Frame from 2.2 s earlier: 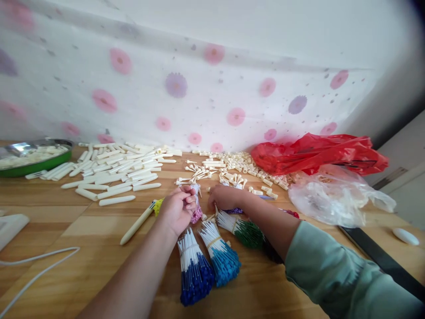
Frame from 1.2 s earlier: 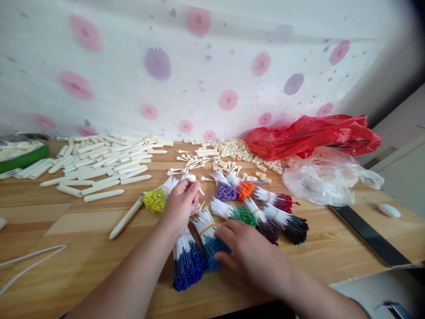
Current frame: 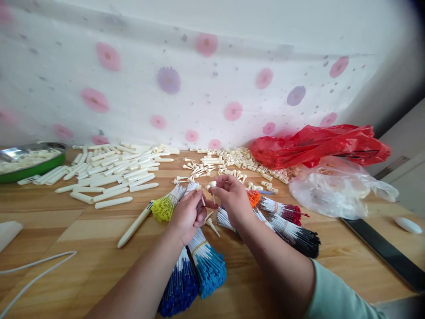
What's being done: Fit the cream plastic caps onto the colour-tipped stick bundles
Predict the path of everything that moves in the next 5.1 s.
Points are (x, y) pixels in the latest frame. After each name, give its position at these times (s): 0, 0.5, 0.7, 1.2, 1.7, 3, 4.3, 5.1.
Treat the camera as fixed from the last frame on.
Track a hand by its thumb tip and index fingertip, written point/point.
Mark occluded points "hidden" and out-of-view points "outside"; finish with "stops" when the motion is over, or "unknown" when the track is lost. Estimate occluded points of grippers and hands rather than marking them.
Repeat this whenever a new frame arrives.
bunch of cream plastic caps: (199, 189) (203, 192) (202, 187) (205, 187) (213, 191) (211, 193) stops
left hand: (207, 189)/(203, 199) (212, 193)/(211, 201) (205, 189)/(203, 201) (207, 188)/(206, 200) (213, 195)/(208, 205) (210, 196)/(203, 210) stops
right hand: (210, 189)/(215, 183) (211, 194)/(215, 186) (208, 205)/(202, 204) (204, 208)/(201, 210) (224, 191)/(223, 192) (221, 190)/(225, 200) stops

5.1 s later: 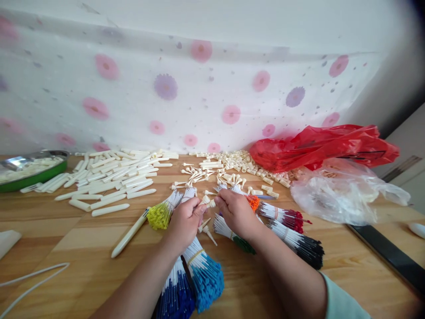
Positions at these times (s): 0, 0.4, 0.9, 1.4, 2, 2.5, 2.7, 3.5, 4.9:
bunch of cream plastic caps: (207, 201) (201, 197) (185, 187) (194, 191) (192, 192) (195, 193) (195, 194) (209, 201) (208, 202)
cream plastic cap: (209, 234) (209, 234) (209, 234) (206, 211) hidden hidden hidden hidden hidden
left hand: (205, 204)/(200, 218) (198, 200)/(194, 212) (189, 189)/(190, 203) (198, 194)/(202, 204) (198, 196)/(198, 209) (203, 197)/(200, 210) (203, 198)/(202, 209) (211, 207)/(209, 219) (210, 206)/(205, 221)
right hand: (216, 197)/(222, 208) (208, 189)/(213, 201) (209, 208)/(209, 211) (206, 203)/(209, 203) (200, 220)/(196, 223) (202, 223)/(199, 226) (198, 227)/(197, 226) (219, 206)/(218, 208) (216, 201)/(223, 212)

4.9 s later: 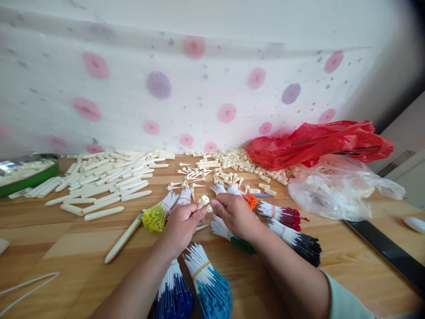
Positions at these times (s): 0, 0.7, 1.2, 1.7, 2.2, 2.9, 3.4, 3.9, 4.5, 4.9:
bunch of cream plastic caps: (204, 203) (203, 201) (206, 203) (202, 201) (201, 200) (173, 189) (177, 190) (185, 193) (196, 196) (196, 195)
cream plastic cap: (200, 228) (200, 228) (200, 228) (200, 228) (200, 228) (200, 228) (197, 223) (208, 196) (208, 206) (204, 194)
left hand: (206, 207)/(201, 223) (206, 207)/(201, 223) (207, 208)/(202, 224) (205, 207)/(201, 222) (204, 206)/(199, 222) (179, 190)/(185, 201) (184, 192)/(188, 203) unknown
right hand: (211, 202)/(219, 213) (213, 203)/(218, 212) (214, 201)/(218, 211) (211, 201)/(215, 211) (213, 205)/(214, 211) (208, 202)/(206, 206) (205, 220)/(202, 223) (204, 205)/(207, 208) (214, 198)/(212, 205) (210, 196)/(207, 193)

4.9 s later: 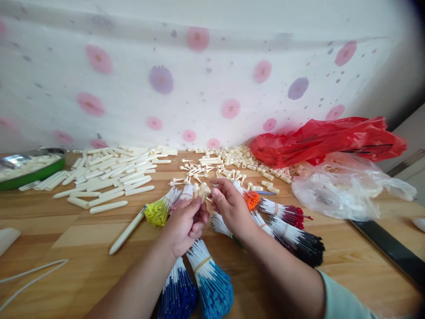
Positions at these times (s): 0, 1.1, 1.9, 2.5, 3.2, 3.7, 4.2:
bunch of cream plastic caps: (199, 191) (200, 193) (161, 180) (174, 183) (186, 184) (203, 193) (204, 193)
cream plastic cap: hidden hidden (198, 202) (198, 202) (198, 189) (211, 203) (213, 204)
left hand: (202, 197)/(203, 209) (204, 198)/(205, 208) (169, 181)/(172, 191) (182, 185)/(184, 195) (192, 191)/(193, 202) (204, 200)/(200, 217) (205, 200)/(199, 218)
right hand: (212, 192)/(209, 189) (217, 196)/(216, 194) (201, 183)/(200, 183) (199, 196)/(202, 193) (205, 190)/(203, 190) (216, 202)/(218, 206) (219, 203)/(223, 211)

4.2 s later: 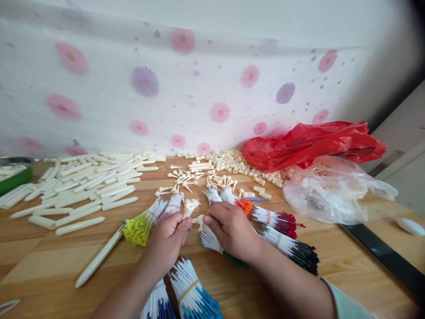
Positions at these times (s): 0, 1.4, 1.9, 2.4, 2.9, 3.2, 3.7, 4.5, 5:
bunch of cream plastic caps: (191, 206) (190, 207) (192, 209) (170, 201) (173, 210) (186, 208) (198, 220) (193, 214) (194, 215)
left hand: (191, 215)/(184, 237) (191, 216)/(186, 235) (191, 218)/(185, 235) (178, 206)/(179, 222) (184, 221)/(183, 226) (192, 217)/(192, 232) (200, 225)/(195, 247) (196, 220)/(195, 239) (197, 220)/(195, 240)
right hand: (207, 218)/(211, 227) (206, 219)/(211, 227) (205, 220)/(213, 231) (203, 212)/(200, 215) (178, 247)/(182, 251) (209, 215)/(202, 216) (211, 217)/(212, 221) (209, 213)/(214, 222) (210, 213)/(215, 224)

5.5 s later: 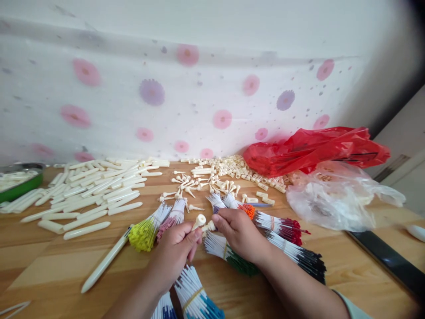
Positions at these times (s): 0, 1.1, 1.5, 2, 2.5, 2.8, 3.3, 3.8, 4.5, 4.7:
bunch of cream plastic caps: (200, 222) (178, 207) (178, 208) (200, 223) (207, 227) (201, 222) (205, 228) (206, 227) (205, 228) (207, 231)
left hand: (202, 225)/(199, 245) (182, 215)/(192, 215) (189, 221)/(199, 217) (203, 229)/(203, 244) (207, 232)/(202, 251) (199, 225)/(197, 243) (203, 230)/(197, 250) (205, 229)/(202, 249) stops
right hand: (214, 217)/(222, 231) (196, 241)/(187, 237) (191, 241)/(190, 244) (216, 217)/(216, 216) (212, 225)/(215, 229) (211, 226)/(210, 227) (212, 226)/(211, 228) (210, 221)/(215, 232) (210, 225)/(215, 232) (211, 222)/(220, 234)

